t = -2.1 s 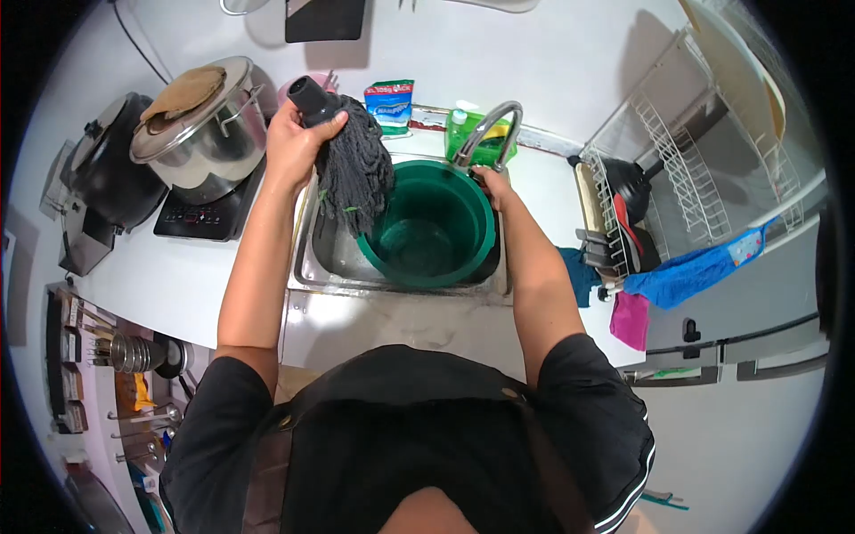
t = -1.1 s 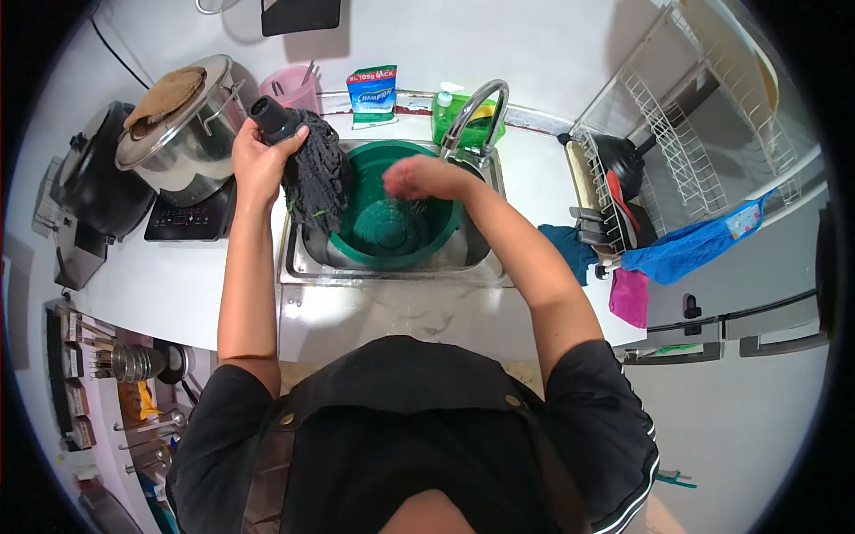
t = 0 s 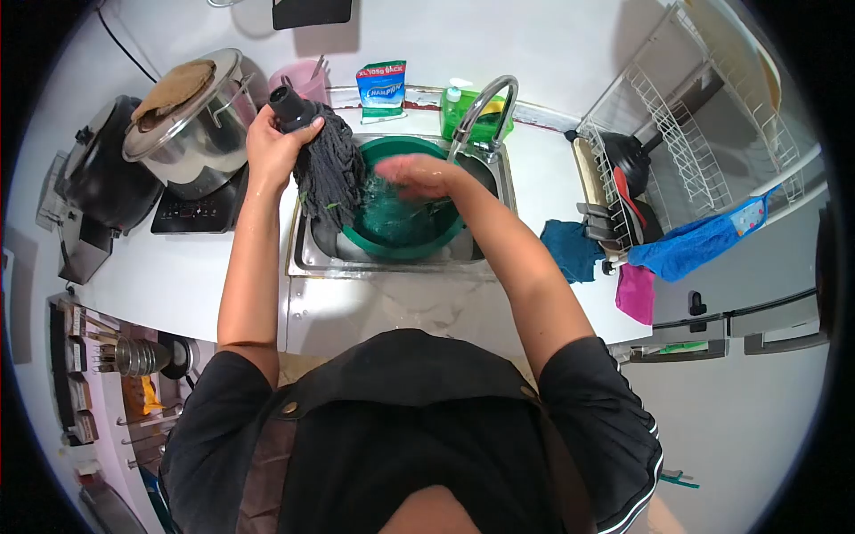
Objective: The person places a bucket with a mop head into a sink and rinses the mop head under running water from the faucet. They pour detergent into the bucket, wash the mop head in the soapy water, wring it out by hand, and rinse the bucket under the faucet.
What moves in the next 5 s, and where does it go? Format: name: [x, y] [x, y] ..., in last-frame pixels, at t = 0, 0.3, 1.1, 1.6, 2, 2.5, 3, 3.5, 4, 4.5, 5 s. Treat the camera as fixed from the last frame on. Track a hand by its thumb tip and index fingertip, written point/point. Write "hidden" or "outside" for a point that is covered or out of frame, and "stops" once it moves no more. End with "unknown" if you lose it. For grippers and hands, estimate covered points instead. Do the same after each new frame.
gray string mop head: [323, 158] [329, 165] [325, 168] [302, 174] [306, 184] [279, 181] [317, 176] [389, 167] [416, 211] stops
green plastic bucket: [402, 199] [402, 199] [403, 198] [387, 197] [383, 214] [418, 184] [386, 206] [437, 203] stops
Champion detergent packet: [381, 91] [381, 91] [381, 91] [381, 91] [381, 91] [381, 91] [381, 91] [381, 91] [381, 91] [385, 94] [350, 109]
left hand: [320, 122]/[306, 107] [324, 126]/[311, 110] [325, 132]/[310, 114] [306, 134]/[292, 117] [314, 139]/[299, 125] [287, 142]/[273, 127] [329, 134]/[313, 120] [402, 132]/[386, 111] [387, 166]/[366, 145] [377, 92]/[362, 86] [330, 113]/[322, 96]
right hand: [397, 170]/[384, 166] [394, 188]/[385, 189] [452, 184]/[467, 164] [413, 160]/[426, 133] [379, 141]/[383, 126] [343, 147]/[352, 143] [425, 164]/[428, 140] [488, 212]/[508, 187] [479, 222]/[487, 201] [489, 224]/[485, 205] [409, 232]/[404, 219]

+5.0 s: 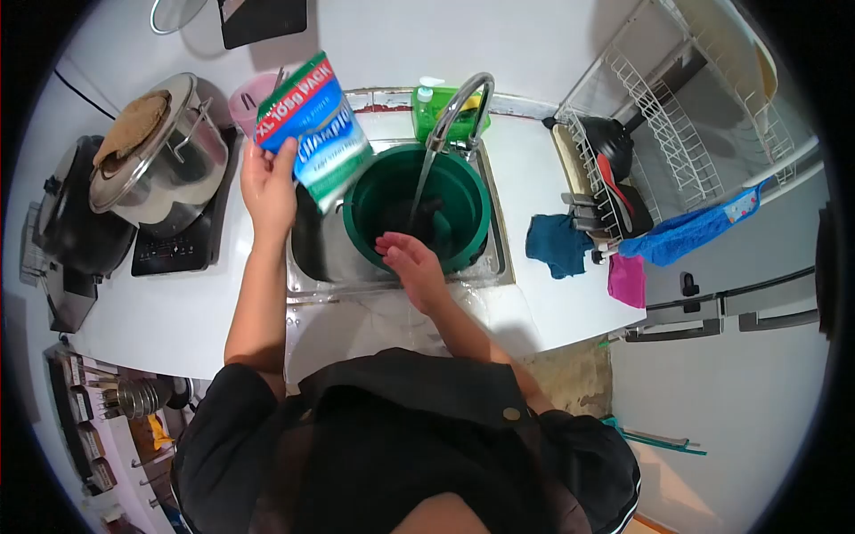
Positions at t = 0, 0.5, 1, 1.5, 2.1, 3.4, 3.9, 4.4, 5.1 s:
gray string mop head: [410, 222] [410, 222] [410, 222] [410, 222] [410, 222] [410, 222] [410, 222] [405, 229] [429, 221]
Champion detergent packet: [315, 132] [499, 233] [502, 226] [504, 219] [506, 218] [323, 142] [345, 106] [348, 97] [347, 99]
left hand: [294, 141]/[283, 122] [373, 242]/[357, 213] [312, 241]/[300, 223] [308, 239]/[299, 220] unknown
right hand: [393, 254]/[387, 238] [508, 257]/[517, 238] [510, 243]/[532, 227] [509, 236]/[534, 223] [514, 234]/[535, 223] [390, 262]/[377, 252] [445, 254]/[435, 245] [406, 231]/[399, 198] [426, 196]/[424, 182]

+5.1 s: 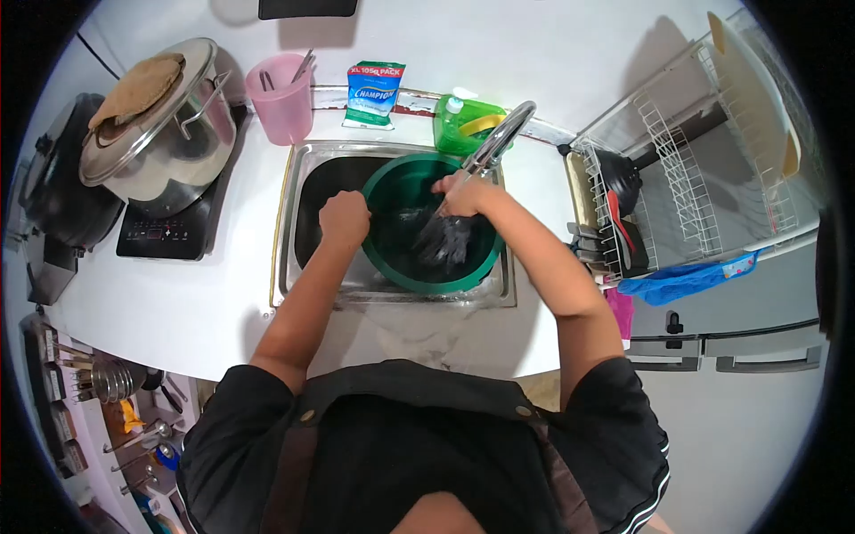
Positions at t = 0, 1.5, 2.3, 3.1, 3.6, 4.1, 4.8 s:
gray string mop head: [444, 238] [388, 240] [388, 229] [379, 220] [389, 242] [384, 240] [378, 236]
green plastic bucket: [432, 223] [394, 222] stops
left hand: [372, 209]/[357, 204] [328, 230]/[316, 193] [336, 232]/[318, 195] stops
right hand: [445, 213]/[444, 197] [449, 167]/[454, 166] [379, 195]/[411, 196] [386, 203]/[385, 196] [394, 264]/[386, 261] [392, 225]/[384, 219] [388, 227]/[385, 213]

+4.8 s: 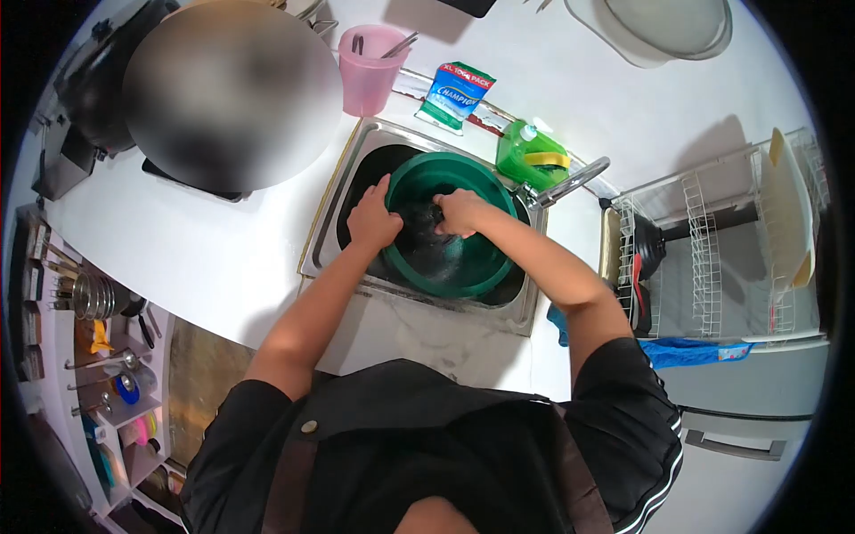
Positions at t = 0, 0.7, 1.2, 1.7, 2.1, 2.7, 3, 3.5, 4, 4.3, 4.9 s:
gray string mop head: [425, 234] [429, 242] [429, 233] [431, 234] [428, 235] [438, 228] [423, 242] [432, 231] [425, 229] [421, 237] [454, 214]
left hand: [390, 214]/[384, 174] [392, 216]/[384, 175] [391, 215]/[385, 175] [391, 216]/[384, 175] [391, 214]/[384, 174] [391, 215]/[385, 175] [391, 214]/[385, 175] [392, 215]/[386, 175] [392, 215]/[385, 176] [394, 211]/[389, 171] [432, 168]/[470, 179]
right hand: [438, 229]/[437, 214] [417, 223]/[433, 214] [433, 257]/[420, 260] [443, 225]/[447, 216] [432, 245]/[416, 246] [455, 229]/[457, 209] [440, 251]/[424, 250] [446, 231]/[447, 209] [442, 234]/[432, 233] [416, 240]/[418, 231] [448, 216]/[463, 191]

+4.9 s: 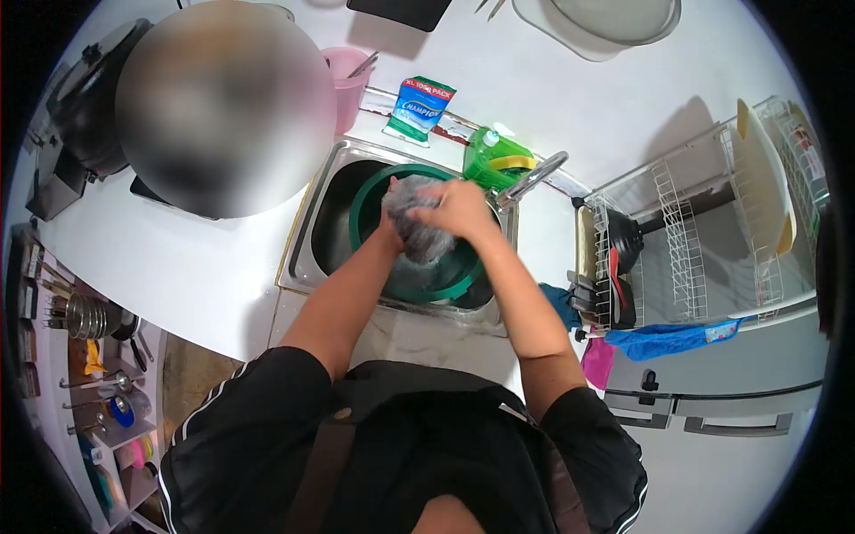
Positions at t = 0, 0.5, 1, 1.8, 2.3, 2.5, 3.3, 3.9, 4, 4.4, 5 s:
gray string mop head: [418, 220] [420, 236] [398, 234] [437, 236] [415, 231] [418, 229] [420, 228] [424, 221] [426, 222] [427, 227] [427, 218]
left hand: [396, 179]/[435, 186] [413, 195]/[430, 206] [392, 182]/[393, 200] [422, 199]/[441, 205] [405, 206]/[419, 208] [401, 198]/[419, 207] [426, 248]/[427, 200] [441, 219]/[434, 201] [439, 219]/[431, 201] [448, 221]/[446, 205] [443, 207]/[439, 193]
right hand: [410, 221]/[424, 197] [421, 211]/[446, 219] [412, 257]/[402, 228] [447, 212]/[438, 221] [423, 253]/[429, 205] [422, 245]/[434, 195] [415, 222]/[423, 209] [413, 243]/[429, 206] [413, 236]/[424, 214] [418, 235]/[422, 209] [409, 235]/[430, 210]

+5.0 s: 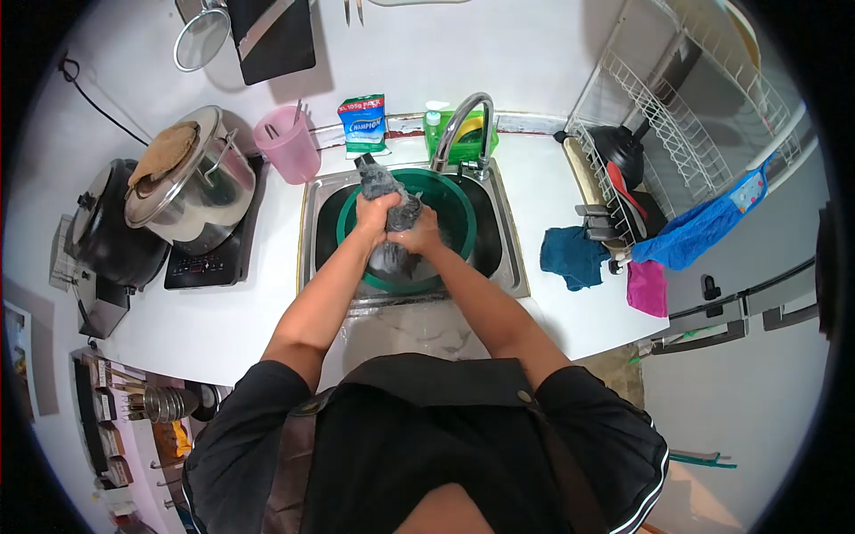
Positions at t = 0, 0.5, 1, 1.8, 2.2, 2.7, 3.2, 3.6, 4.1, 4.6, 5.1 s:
gray string mop head: [394, 214] [384, 206] [375, 188] [373, 176] [372, 165] [359, 153] [379, 154] [372, 157] [365, 166] [374, 185] [352, 175]
left hand: [399, 198]/[395, 188] [402, 218]/[394, 202] [395, 201]/[386, 188] [391, 194]/[387, 180] [398, 203]/[397, 187] [396, 174]/[394, 167] [411, 190]/[401, 169] [406, 184]/[393, 161] [401, 191]/[386, 173] [411, 213]/[378, 188] [390, 206]/[376, 188]
right hand: [386, 235]/[398, 206] [390, 236]/[406, 196] [379, 232]/[406, 194] [379, 224]/[400, 194] [379, 217]/[388, 190] [377, 221]/[403, 184] [380, 220]/[391, 196] [395, 214]/[390, 207] [411, 192]/[390, 183] [405, 197]/[383, 192] [401, 199]/[391, 204]

